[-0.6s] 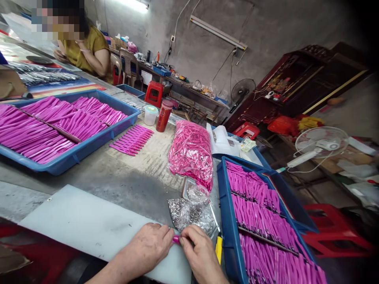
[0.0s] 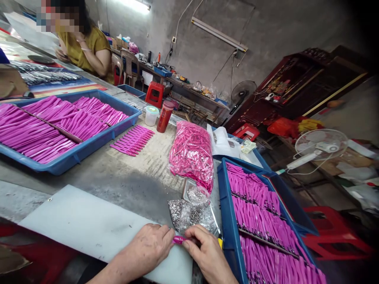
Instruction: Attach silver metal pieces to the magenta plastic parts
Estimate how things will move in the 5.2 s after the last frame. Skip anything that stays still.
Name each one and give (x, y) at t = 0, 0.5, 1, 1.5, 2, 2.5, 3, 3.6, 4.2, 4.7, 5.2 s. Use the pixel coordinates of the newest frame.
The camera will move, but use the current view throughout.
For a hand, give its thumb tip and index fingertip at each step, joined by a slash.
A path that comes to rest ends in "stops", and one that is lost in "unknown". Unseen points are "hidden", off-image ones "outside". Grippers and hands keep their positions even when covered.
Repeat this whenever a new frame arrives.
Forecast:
right hand: (186, 237)/(185, 243) (196, 218)/(191, 223) (196, 217)/(191, 220) (198, 233)/(196, 243) (193, 248)/(188, 256) (192, 248)/(188, 256) (193, 247)/(190, 257) (186, 241)/(182, 251) (184, 239)/(181, 249) (184, 238)/(180, 249) (186, 233)/(185, 244)

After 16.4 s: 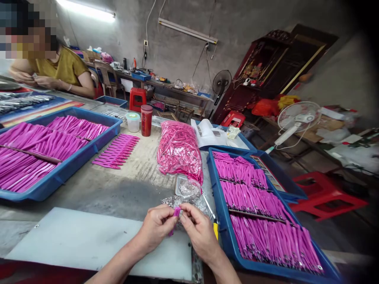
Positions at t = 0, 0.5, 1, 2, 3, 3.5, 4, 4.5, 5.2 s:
magenta plastic handle: (176, 215) (175, 217) (176, 215) (178, 224) (169, 207) (170, 208) (170, 208) (167, 207) (172, 224)
glossy magenta tip piece: hidden hidden hidden hidden hidden hidden hidden (179, 194) (186, 220)
left hand: (178, 216)/(174, 230) (176, 218)/(175, 231) (179, 216)/(173, 231) (182, 228)/(175, 236) (166, 209)/(168, 209) (166, 210)/(169, 210) (166, 210)/(169, 211) (166, 209)/(168, 210) (169, 227)/(171, 226)
right hand: (181, 216)/(176, 212) (179, 214)/(173, 219) (179, 210)/(176, 215) (182, 219)/(183, 228) (179, 173)/(176, 176) (175, 173)/(174, 172) (180, 171)/(177, 171) (179, 195)/(174, 192) (183, 224)/(180, 222)

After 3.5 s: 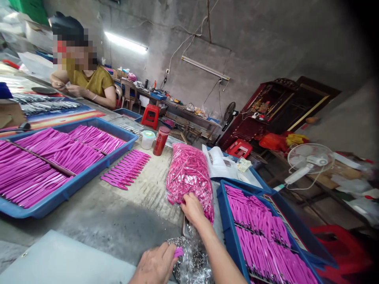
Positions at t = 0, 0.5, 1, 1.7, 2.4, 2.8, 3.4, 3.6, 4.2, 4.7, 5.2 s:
magenta plastic handle: (178, 252) (178, 252) (177, 252) (182, 282) outside outside outside outside outside outside outside
glossy magenta tip piece: hidden hidden (191, 236) (197, 278) outside outside outside outside outside outside outside
left hand: (173, 255)/(175, 254) (174, 255)/(175, 256) (176, 257)/(176, 257) outside outside outside outside outside outside outside outside
right hand: (184, 203)/(183, 202) (190, 202)/(186, 201) (191, 238)/(184, 231) (194, 282)/(190, 279) outside outside outside outside outside outside (199, 259)/(194, 268)

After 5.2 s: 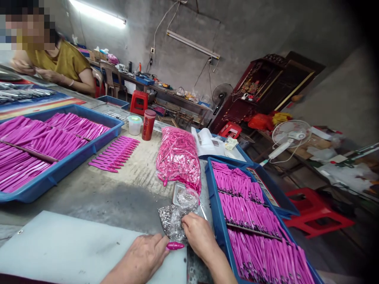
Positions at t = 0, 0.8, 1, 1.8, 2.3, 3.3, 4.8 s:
right hand: (187, 221)/(182, 228) (187, 220)/(183, 225) (187, 224)/(185, 234) (181, 242)/(179, 255) (178, 241)/(180, 251) (186, 222)/(182, 226) (180, 245)/(178, 257)

